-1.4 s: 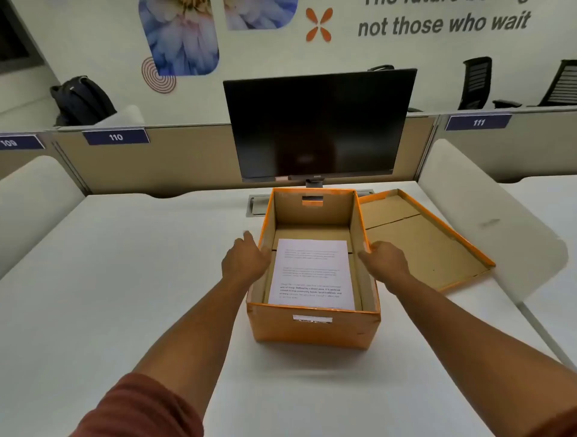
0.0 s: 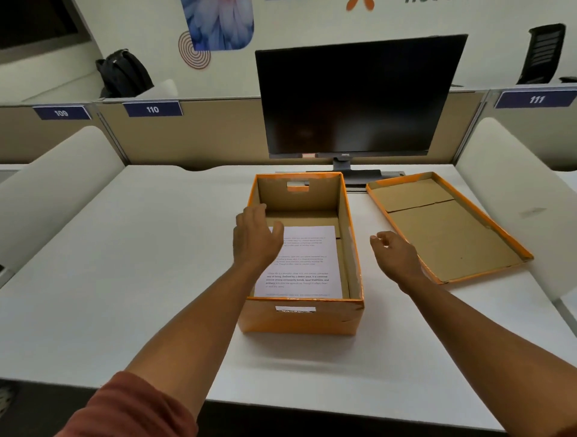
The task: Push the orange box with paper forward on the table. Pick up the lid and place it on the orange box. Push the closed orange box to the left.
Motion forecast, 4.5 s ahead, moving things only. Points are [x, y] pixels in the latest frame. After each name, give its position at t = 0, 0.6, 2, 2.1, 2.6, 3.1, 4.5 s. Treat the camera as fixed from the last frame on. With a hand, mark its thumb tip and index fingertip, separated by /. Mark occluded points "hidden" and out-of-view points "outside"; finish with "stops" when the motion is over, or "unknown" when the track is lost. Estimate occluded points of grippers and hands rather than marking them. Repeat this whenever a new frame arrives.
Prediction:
orange box lid: [446, 226] [457, 222] [383, 134] [365, 115] [290, 151] [291, 231] [298, 238]
left hand: [278, 220]/[266, 208] [381, 204]/[376, 196] [337, 214]/[343, 214] [328, 211]/[336, 222] [238, 223]/[252, 223] [236, 244]/[236, 250] [256, 203]/[249, 195]
right hand: [374, 236]/[378, 234] [427, 269]/[432, 263] [464, 150]/[464, 140] [469, 137]/[465, 129] [413, 196]/[404, 183] [375, 278]/[357, 283] [335, 205]/[344, 193]

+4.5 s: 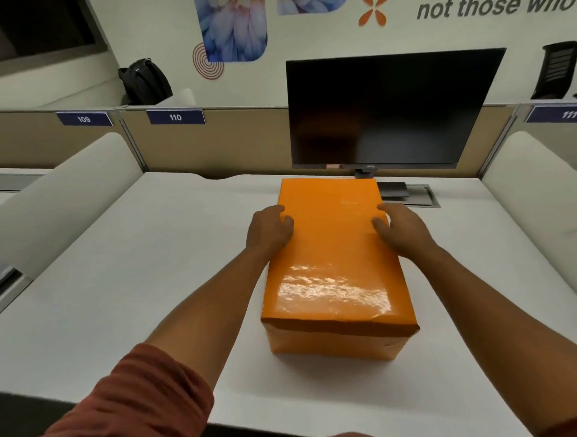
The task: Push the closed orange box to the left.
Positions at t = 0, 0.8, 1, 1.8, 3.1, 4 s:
orange cardboard box: [335, 343] [335, 343] [335, 343] [317, 345] [117, 271] [51, 249]
orange box lid: [335, 252] [332, 264] [333, 261] [324, 252] [142, 206] [88, 194]
left hand: [289, 215]/[280, 206] [295, 207]/[284, 196] [295, 210]/[280, 198] [268, 260]/[267, 275] [83, 214]/[94, 216] [61, 199]/[67, 190]
right hand: [373, 219]/[380, 206] [350, 209]/[359, 198] [357, 203]/[361, 194] [371, 246]/[375, 254] [177, 200]/[197, 196] [113, 195]/[137, 191]

